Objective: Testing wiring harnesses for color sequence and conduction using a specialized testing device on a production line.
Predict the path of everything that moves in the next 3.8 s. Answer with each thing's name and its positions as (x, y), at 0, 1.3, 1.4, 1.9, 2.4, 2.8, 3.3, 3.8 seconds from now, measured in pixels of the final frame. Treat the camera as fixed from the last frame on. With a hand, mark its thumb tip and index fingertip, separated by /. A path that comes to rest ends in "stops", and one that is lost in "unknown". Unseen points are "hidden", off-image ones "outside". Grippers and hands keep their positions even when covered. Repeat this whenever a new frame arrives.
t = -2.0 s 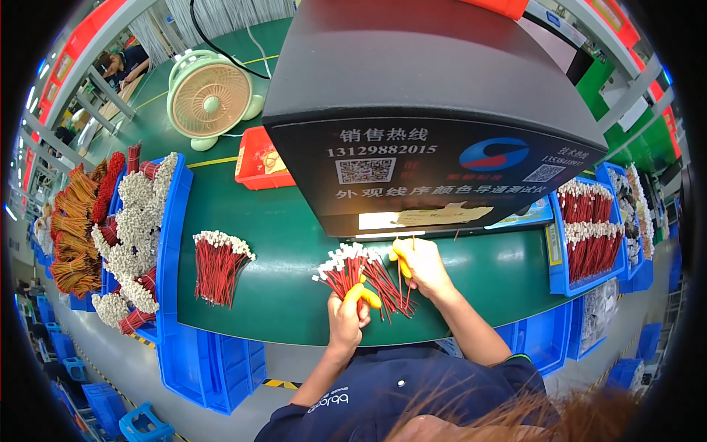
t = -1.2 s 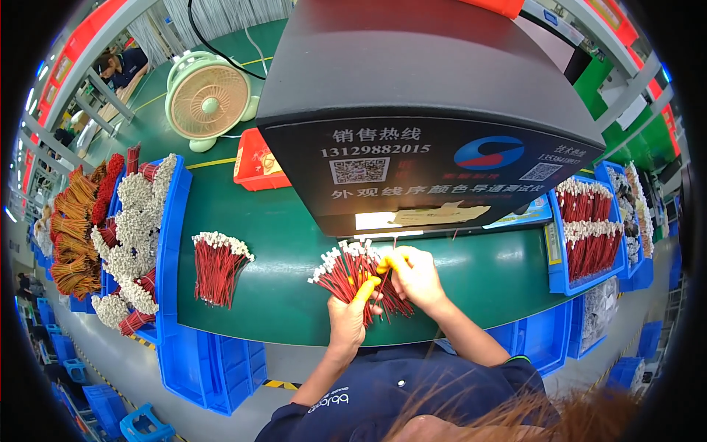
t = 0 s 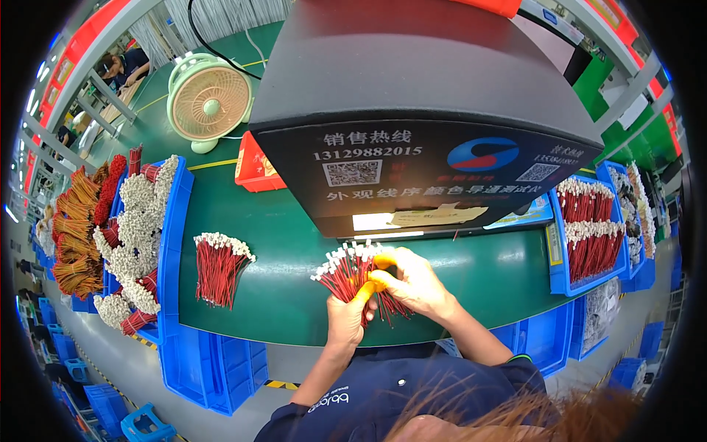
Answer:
right hand: (378, 274)/(380, 262) (399, 247)/(396, 260) (403, 245)/(399, 259) (379, 268)/(374, 271) (388, 251)/(382, 259) (397, 246)/(393, 258) (374, 278)/(370, 277) (398, 244)/(391, 254)

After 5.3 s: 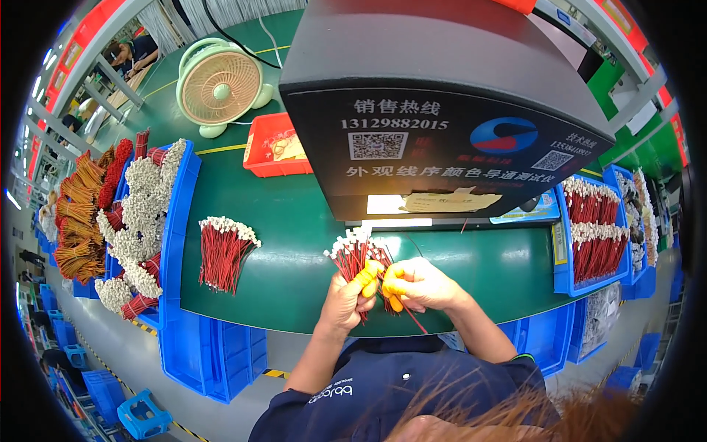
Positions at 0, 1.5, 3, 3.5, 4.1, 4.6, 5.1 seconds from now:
right hand: (389, 279)/(391, 291) (403, 237)/(401, 248) (402, 248)/(397, 258) (389, 272)/(388, 280) (394, 246)/(392, 246) (407, 233)/(398, 242) (393, 245)/(389, 254)

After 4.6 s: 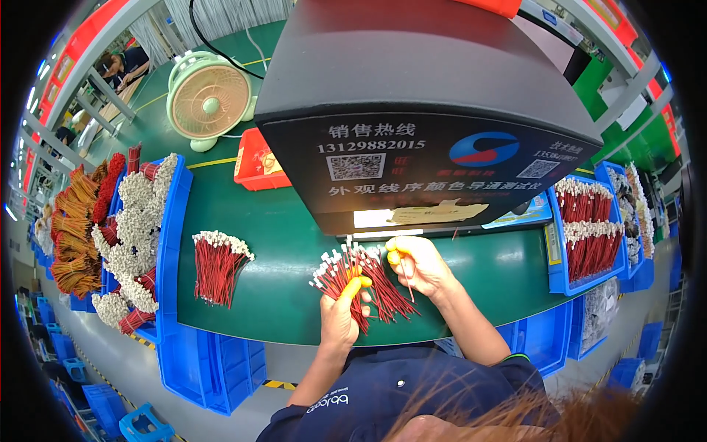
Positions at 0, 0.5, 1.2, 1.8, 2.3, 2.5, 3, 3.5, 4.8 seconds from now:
left hand: (357, 281)/(357, 273) (368, 278)/(368, 270) (372, 279)/(373, 271) (365, 277)/(365, 273) (364, 281)/(365, 276) (364, 280)/(365, 274) (362, 281)/(366, 270) (368, 281)/(372, 275) (357, 282)/(360, 279)
right hand: (398, 241)/(389, 250) (385, 254)/(382, 262) (377, 266)/(373, 268) (390, 251)/(389, 260) (398, 243)/(395, 253) (396, 248)/(393, 256) (396, 242)/(394, 255) (375, 270)/(371, 272) (399, 241)/(395, 254)

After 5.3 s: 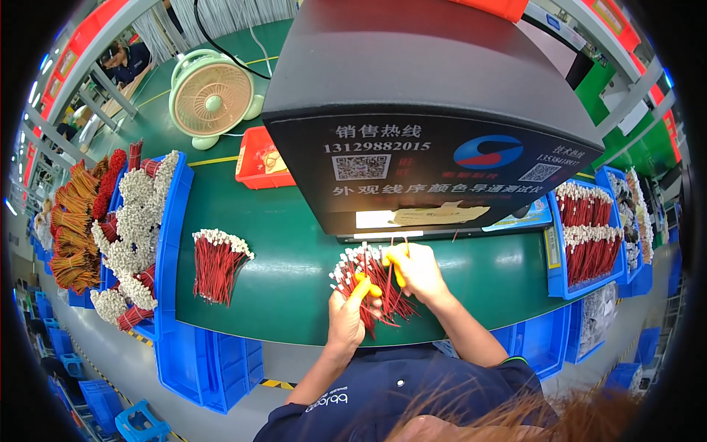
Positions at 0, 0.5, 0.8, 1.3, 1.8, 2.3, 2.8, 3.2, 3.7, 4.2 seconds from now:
bunch of red wires with white connectors: (349, 284) (351, 284) (349, 284) (355, 299) (330, 288) (341, 275) (343, 276) (350, 276) (351, 276) (344, 277)
red wire with white connector: hidden hidden hidden (397, 262) (399, 270) (401, 276) hidden hidden hidden hidden
left hand: (366, 280)/(366, 278) (366, 281)/(370, 277) (362, 279)/(366, 275) (365, 292)/(372, 286) (342, 296)/(347, 287) (357, 281)/(358, 275) (363, 281)/(363, 277) (370, 281)/(369, 270) (371, 281)/(370, 270) (361, 283)/(362, 279)
right hand: (389, 250)/(389, 265) (381, 267)/(385, 258) (397, 241)/(393, 261) (385, 254)/(383, 265) (399, 241)/(392, 252) (399, 251)/(391, 264) (399, 237)/(383, 254) (374, 272)/(371, 274) (384, 267)/(384, 272) (400, 241)/(396, 253)

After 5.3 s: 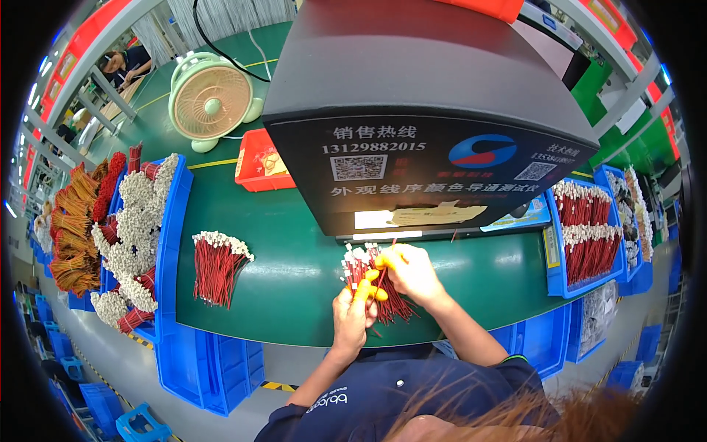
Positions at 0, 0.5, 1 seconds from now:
left hand: (364, 282)/(375, 283) (362, 281)/(363, 277) (361, 281)/(362, 276)
right hand: (383, 256)/(382, 265) (372, 268)/(370, 268) (396, 242)/(396, 257)

